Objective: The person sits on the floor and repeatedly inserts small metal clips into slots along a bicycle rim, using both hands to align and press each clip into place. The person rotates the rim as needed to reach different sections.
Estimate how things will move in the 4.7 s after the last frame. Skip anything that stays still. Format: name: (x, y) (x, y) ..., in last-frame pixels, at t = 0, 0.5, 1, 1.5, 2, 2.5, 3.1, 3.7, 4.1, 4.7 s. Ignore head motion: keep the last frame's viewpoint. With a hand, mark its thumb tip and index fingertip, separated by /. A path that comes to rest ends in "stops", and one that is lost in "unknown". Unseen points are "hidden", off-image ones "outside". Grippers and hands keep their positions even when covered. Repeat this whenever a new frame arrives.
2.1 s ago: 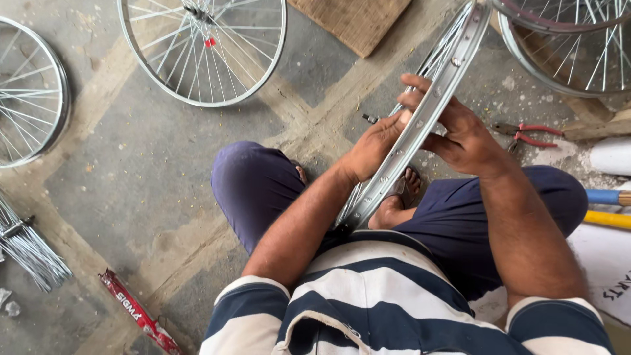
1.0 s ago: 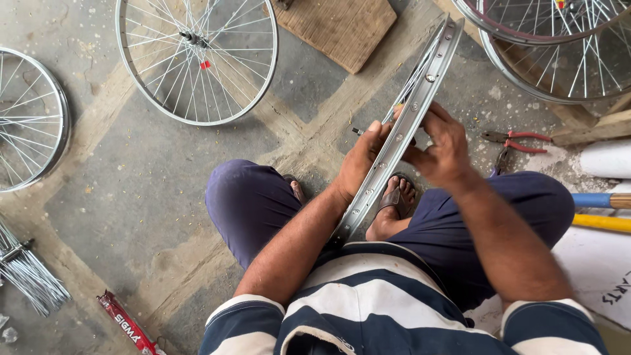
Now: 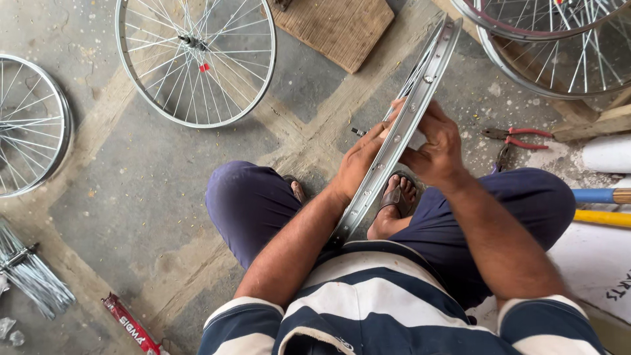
silver spoked bicycle wheel: (397, 133) (397, 126) (394, 124) (399, 121) (402, 123) (396, 122) (393, 122) (404, 122) (396, 121) (398, 122)
left hand: (391, 156)/(395, 130) (367, 225)/(361, 170) (370, 200)/(373, 146) (383, 193)/(383, 136) (402, 192)/(368, 121) (398, 192)/(360, 122) (396, 192)/(361, 125) (402, 197)/(363, 127) stops
right hand: (381, 147)/(382, 125) (408, 134)/(402, 117) (426, 90)/(423, 81) (441, 97)/(446, 89) (406, 134)/(389, 124) (389, 149)/(388, 132) (391, 163)/(392, 148) (381, 159)/(373, 138) (385, 165)/(372, 133) (385, 157)/(391, 134)

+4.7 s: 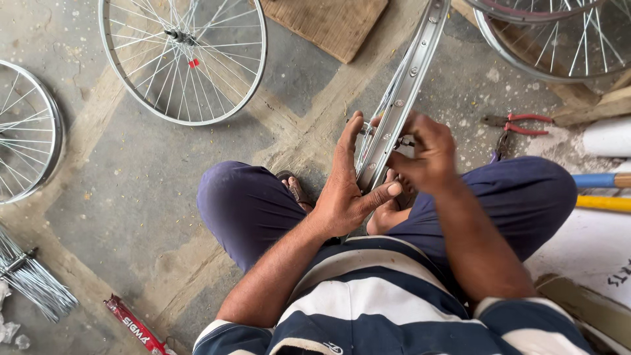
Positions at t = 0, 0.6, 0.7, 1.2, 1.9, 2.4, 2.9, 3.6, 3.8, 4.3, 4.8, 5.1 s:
silver spoked bicycle wheel: (394, 113) (392, 110) (391, 113) (381, 113) (383, 112) (385, 115) (388, 114) (387, 113) (388, 115) (386, 113) (381, 116) (380, 113)
left hand: (397, 191)/(355, 118) (394, 185)/(355, 117) (392, 195)/(357, 124) (382, 167)/(366, 104) (398, 169)/(354, 100) (399, 172)/(355, 101) (402, 174)/(356, 101) (399, 176)/(354, 102) (397, 179)/(352, 106) (398, 176)/(354, 106) (372, 208)/(356, 151) (369, 190)/(361, 129)
right hand: (382, 149)/(387, 126) (381, 140)/(395, 114) (376, 145)/(390, 121) (385, 139)/(396, 116) (390, 126)/(377, 103) (380, 134)/(398, 127) (387, 145)/(377, 117) (359, 131)/(367, 105) (395, 146)/(369, 125) (377, 135)/(385, 113) (388, 126)/(385, 116) (407, 79)/(401, 75)

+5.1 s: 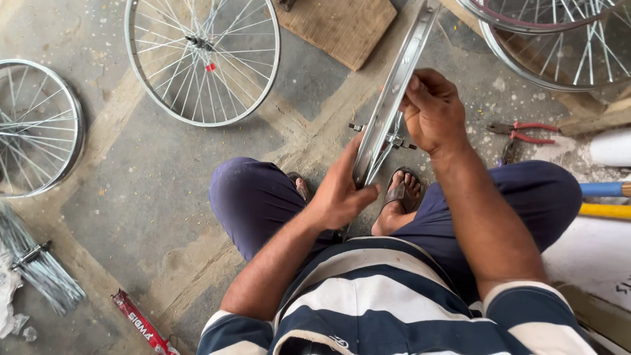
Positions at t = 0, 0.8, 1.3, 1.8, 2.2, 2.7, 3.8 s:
silver spoked bicycle wheel: (387, 116) (384, 112) (390, 112) (395, 112) stops
left hand: (375, 190)/(368, 131) (393, 184)/(354, 116) (402, 186)/(364, 116) (402, 182)/(374, 117) (404, 177)/(375, 116) (405, 181)/(380, 117) (394, 197)/(368, 136)
right hand: (414, 84)/(409, 80) (380, 154)/(375, 130) (401, 147)/(400, 132) (383, 149)/(384, 129) (378, 143)/(373, 126) (383, 141)/(405, 131) (392, 152)/(394, 132)

